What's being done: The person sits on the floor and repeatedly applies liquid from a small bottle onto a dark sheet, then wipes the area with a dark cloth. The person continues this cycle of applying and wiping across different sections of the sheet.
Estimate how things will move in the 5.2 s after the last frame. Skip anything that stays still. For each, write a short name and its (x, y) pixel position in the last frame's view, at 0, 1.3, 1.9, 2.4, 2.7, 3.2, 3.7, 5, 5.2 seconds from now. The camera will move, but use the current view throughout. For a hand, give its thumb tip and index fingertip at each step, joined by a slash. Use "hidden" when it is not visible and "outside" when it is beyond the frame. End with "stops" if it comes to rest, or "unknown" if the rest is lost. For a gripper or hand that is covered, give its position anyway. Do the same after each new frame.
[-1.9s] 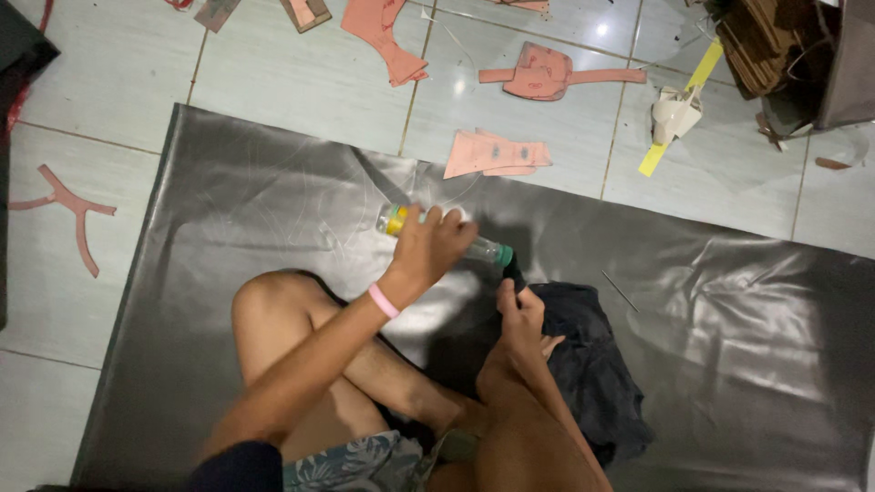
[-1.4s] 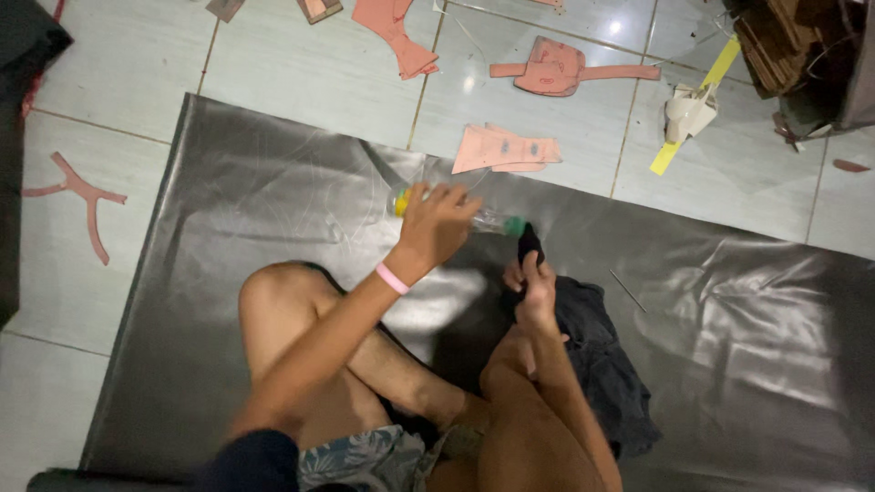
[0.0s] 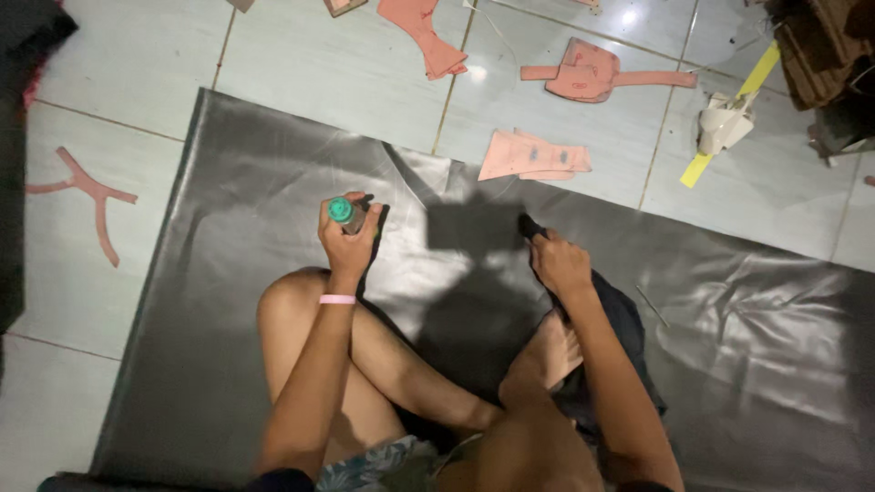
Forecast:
clear plastic bottle with green cap: (349, 216) (353, 220) (354, 223) (359, 226) (400, 248) (431, 226) (464, 192) (310, 271) (317, 266)
dark wiping cloth: (618, 335) (595, 318) (592, 305) (599, 330) (591, 332) (606, 343) (617, 350) (601, 339) (599, 336)
left hand: (379, 206)/(363, 198) (380, 210)/(364, 200) (380, 212)/(365, 204) (383, 218)/(368, 208) (403, 249)/(402, 227) (443, 216)/(447, 211) (485, 188)/(486, 179) (334, 250)/(317, 241) (341, 249)/(322, 240)
right hand: (527, 241)/(533, 244) (481, 240)/(487, 241) (504, 214)/(504, 214) (499, 226)/(506, 232) (469, 261)/(469, 248) (508, 253)/(517, 275) (549, 232)/(539, 257) (498, 236)/(504, 237) (497, 229)/(501, 231)

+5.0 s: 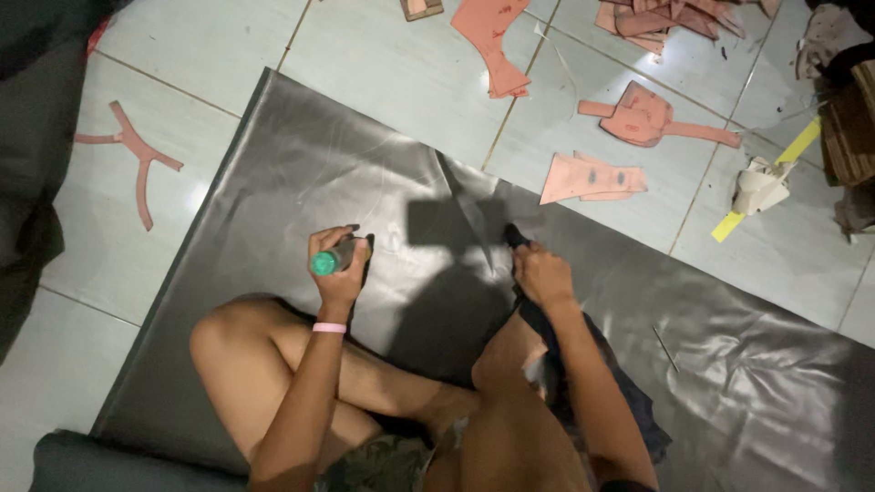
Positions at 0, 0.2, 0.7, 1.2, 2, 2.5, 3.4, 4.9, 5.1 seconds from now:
clear plastic bottle with green cap: (339, 256) (347, 252) (346, 253) (349, 250) (345, 249) (347, 243) (348, 251) (380, 252) (382, 254)
dark wiping cloth: (608, 369) (607, 366) (606, 356) (606, 355) (588, 340) (580, 325) (569, 312) stops
left hand: (365, 239)/(350, 228) (371, 240)/(356, 228) (375, 239)/(358, 226) (376, 240)/(360, 233) (373, 240)/(357, 232) (372, 238)/(355, 231) (376, 238)/(358, 230) (394, 257)/(382, 234) (398, 259)/(385, 235)
right hand: (522, 251)/(528, 253) (523, 244)/(526, 246) (519, 237)/(523, 237) (513, 211)/(517, 216) (483, 236)/(480, 231) (467, 239)/(473, 241) (479, 276)/(482, 274) (458, 272)/(461, 271) (457, 281)/(464, 281)

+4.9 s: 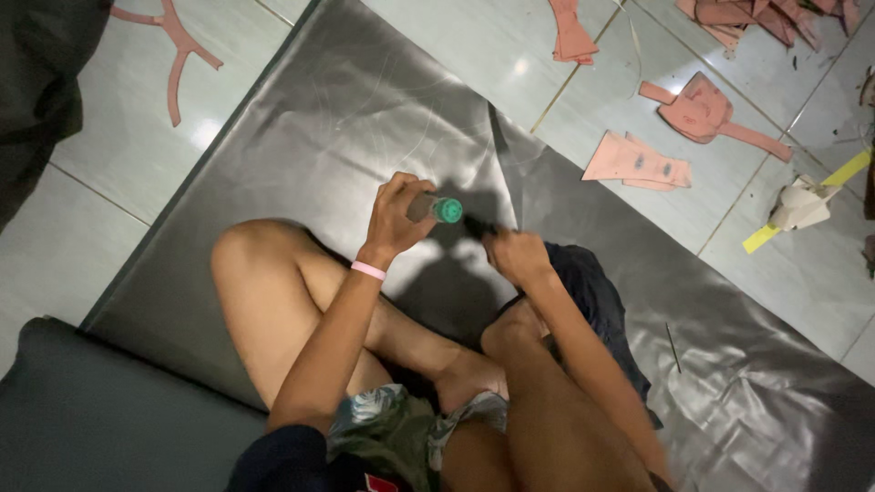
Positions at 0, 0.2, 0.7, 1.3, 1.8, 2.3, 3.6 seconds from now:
clear plastic bottle with green cap: (427, 208) (429, 210) (469, 238) (532, 177) (508, 194) (390, 124) (401, 132)
dark wiping cloth: (595, 307) (599, 305) (611, 342) (627, 350) (620, 353) (597, 303) (583, 327)
left hand: (438, 216)/(433, 190) (443, 218)/(436, 191) (467, 241)/(468, 221) (553, 186)/(540, 173) (515, 205)/(515, 174) (425, 129)/(413, 100) (435, 132)/(424, 112)
right hand: (493, 245)/(496, 245) (490, 254)/(497, 255) (515, 264)/(515, 252) (574, 247)/(561, 265) (622, 266)/(617, 293) (540, 181)/(551, 194) (481, 198)/(490, 205)

